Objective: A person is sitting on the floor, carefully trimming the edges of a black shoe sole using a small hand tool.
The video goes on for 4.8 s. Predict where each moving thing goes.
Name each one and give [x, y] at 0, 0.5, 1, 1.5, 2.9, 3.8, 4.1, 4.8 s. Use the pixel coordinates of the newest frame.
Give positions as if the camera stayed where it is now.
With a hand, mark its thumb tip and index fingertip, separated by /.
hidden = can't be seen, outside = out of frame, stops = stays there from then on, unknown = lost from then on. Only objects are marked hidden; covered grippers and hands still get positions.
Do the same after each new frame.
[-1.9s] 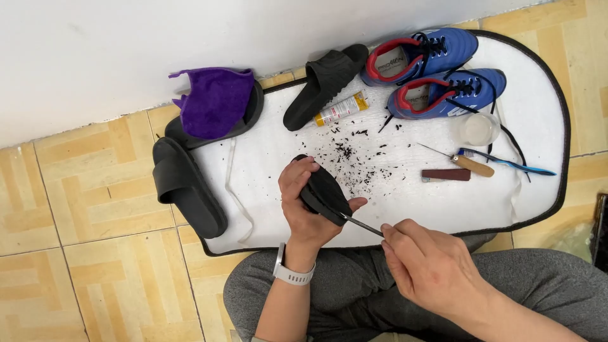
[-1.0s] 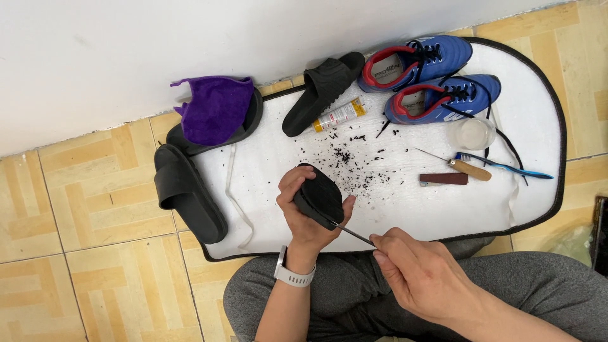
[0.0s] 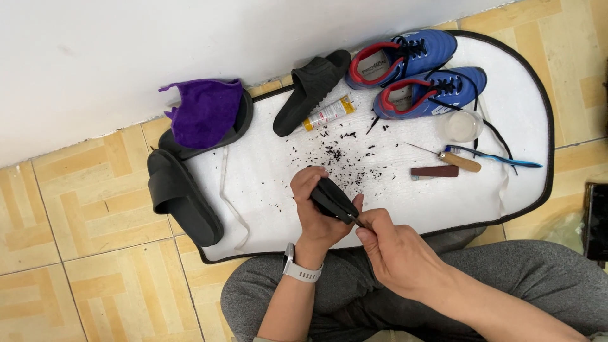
black rubber slide sandal: [333, 199] [337, 202] [338, 202] [340, 202] [344, 202] [327, 195] [340, 201] [349, 200]
metal carving tool with pale wooden handle: [360, 223] [359, 226] [361, 222] [360, 222] [362, 216] [393, 209] [364, 226] [363, 228]
left hand: [359, 196]/[319, 177] [361, 198]/[325, 183] [357, 197]/[327, 182] [360, 206]/[328, 181] [368, 213]/[333, 182] [359, 203]/[312, 171] [368, 210]/[327, 183] [372, 214]/[342, 181]
right hand: [363, 236]/[364, 226] [362, 236]/[357, 217] [366, 232]/[359, 216] [364, 227]/[346, 204] [366, 227]/[355, 183] [397, 223]/[385, 169] [370, 237]/[359, 192] [370, 242]/[361, 191]

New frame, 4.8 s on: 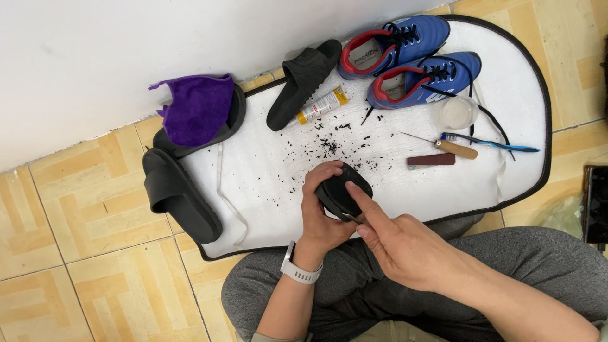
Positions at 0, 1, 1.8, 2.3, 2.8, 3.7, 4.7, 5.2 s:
black rubber slide sandal: [340, 193] [342, 191] [341, 191] [355, 192] [361, 195] [366, 198] [344, 188] [348, 188]
metal carving tool with pale wooden handle: [356, 220] [357, 220] [352, 223] [356, 225] [364, 231] [379, 214] [360, 220] [359, 222]
left hand: [364, 205]/[332, 174] [367, 208]/[335, 177] [362, 223]/[328, 179] [370, 215]/[338, 178] [377, 227]/[348, 180] [391, 215]/[362, 179] [366, 202]/[334, 166] [371, 203]/[333, 174]
right hand: [364, 234]/[354, 183] [363, 232]/[355, 183] [357, 230]/[343, 190] [361, 235]/[350, 186] [370, 244]/[359, 190] [385, 224]/[383, 175] [367, 230]/[356, 185] [365, 231]/[352, 189]

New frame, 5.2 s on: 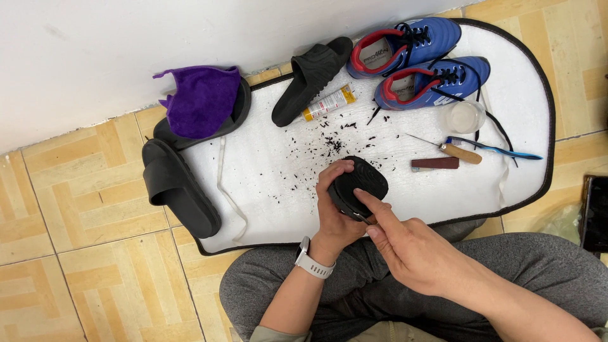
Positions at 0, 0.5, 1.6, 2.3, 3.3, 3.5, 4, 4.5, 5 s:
black rubber slide sandal: [357, 187] [363, 189] [365, 191] [371, 194] [350, 184] [353, 185] [355, 185] [350, 183] [349, 185]
left hand: [380, 203]/[343, 172] [392, 212]/[354, 176] [391, 212]/[349, 175] [390, 226]/[362, 173] [371, 203]/[335, 168] [371, 201]/[338, 168] [374, 209]/[347, 174] [379, 201]/[333, 179] [378, 202]/[333, 178]
right hand: [372, 231]/[359, 188] [370, 230]/[362, 192] [374, 239]/[363, 192] [382, 233]/[364, 190] [370, 231]/[356, 186] [369, 232]/[356, 188] [370, 234]/[360, 194] [369, 244]/[355, 200] [366, 236]/[354, 194]

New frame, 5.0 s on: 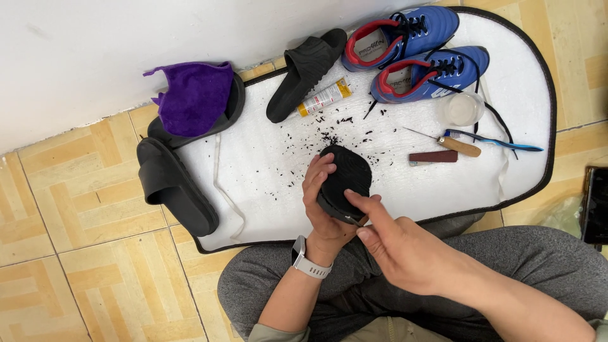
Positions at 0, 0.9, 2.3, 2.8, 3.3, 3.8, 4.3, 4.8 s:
black rubber slide sandal: [344, 182] [344, 183] [332, 182] [326, 180] [327, 183] [319, 178] [329, 179] [340, 183]
metal carving tool with pale wooden handle: [357, 223] [359, 220] [364, 215] [367, 210] [368, 201] [366, 205] [358, 216] [357, 218]
left hand: [374, 199]/[327, 175] [374, 199]/[330, 172] [366, 189]/[320, 168] [358, 184]/[313, 169] [358, 177]/[309, 166] [350, 172]/[301, 156] [361, 190]/[311, 165] [369, 195]/[321, 167]
right hand: [363, 234]/[350, 191] [364, 228]/[351, 187] [375, 218]/[385, 227] [371, 209]/[381, 209] [381, 192]/[385, 205] [379, 208]/[372, 220] [368, 225]/[362, 218] [366, 227]/[367, 223]

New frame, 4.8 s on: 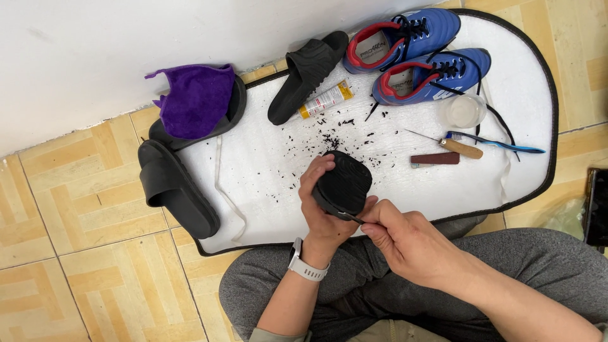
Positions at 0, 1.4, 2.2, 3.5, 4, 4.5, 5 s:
black rubber slide sandal: [342, 185] [331, 179] [342, 182] [349, 187] [340, 183] stops
metal carving tool with pale wooden handle: [359, 220] [358, 216] [359, 218] [364, 211] [361, 216] [361, 217] [377, 229]
left hand: [371, 198]/[323, 170] [362, 188]/[313, 167] [370, 193]/[324, 171] [372, 201]/[336, 169] [370, 193]/[323, 169] [374, 195]/[329, 171] [374, 185]/[329, 169]
right hand: [368, 230]/[369, 225] [369, 225]/[370, 223] [368, 224]/[370, 226] [372, 221]/[373, 212] [370, 226]/[373, 219] [369, 225]/[372, 222] [369, 218]/[365, 238]

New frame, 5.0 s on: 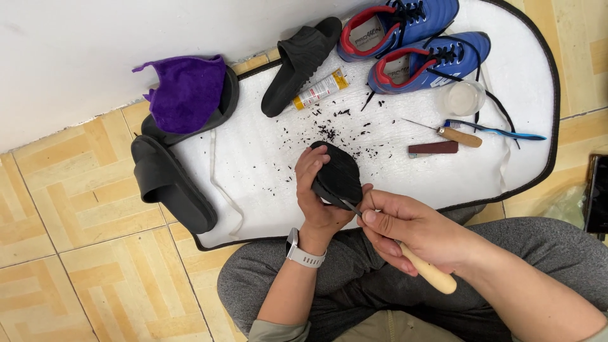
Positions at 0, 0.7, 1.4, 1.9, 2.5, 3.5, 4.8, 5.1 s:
metal carving tool with pale wooden handle: [372, 222] [361, 209] [356, 210] [356, 210] [359, 201] [375, 218] [352, 210] [353, 208]
left hand: [369, 178]/[322, 162] [361, 182]/[311, 158] [369, 188]/[323, 163] [362, 208]/[323, 163] [368, 184]/[328, 159] [366, 181]/[329, 163] [361, 191]/[321, 162] [359, 194]/[320, 162]
right hand: [364, 212]/[360, 232] [370, 220]/[376, 213] [363, 218]/[367, 211] [360, 213]/[368, 226] [366, 210]/[370, 205] [367, 206]/[360, 220] [359, 215]/[363, 223] [360, 216]/[362, 215]

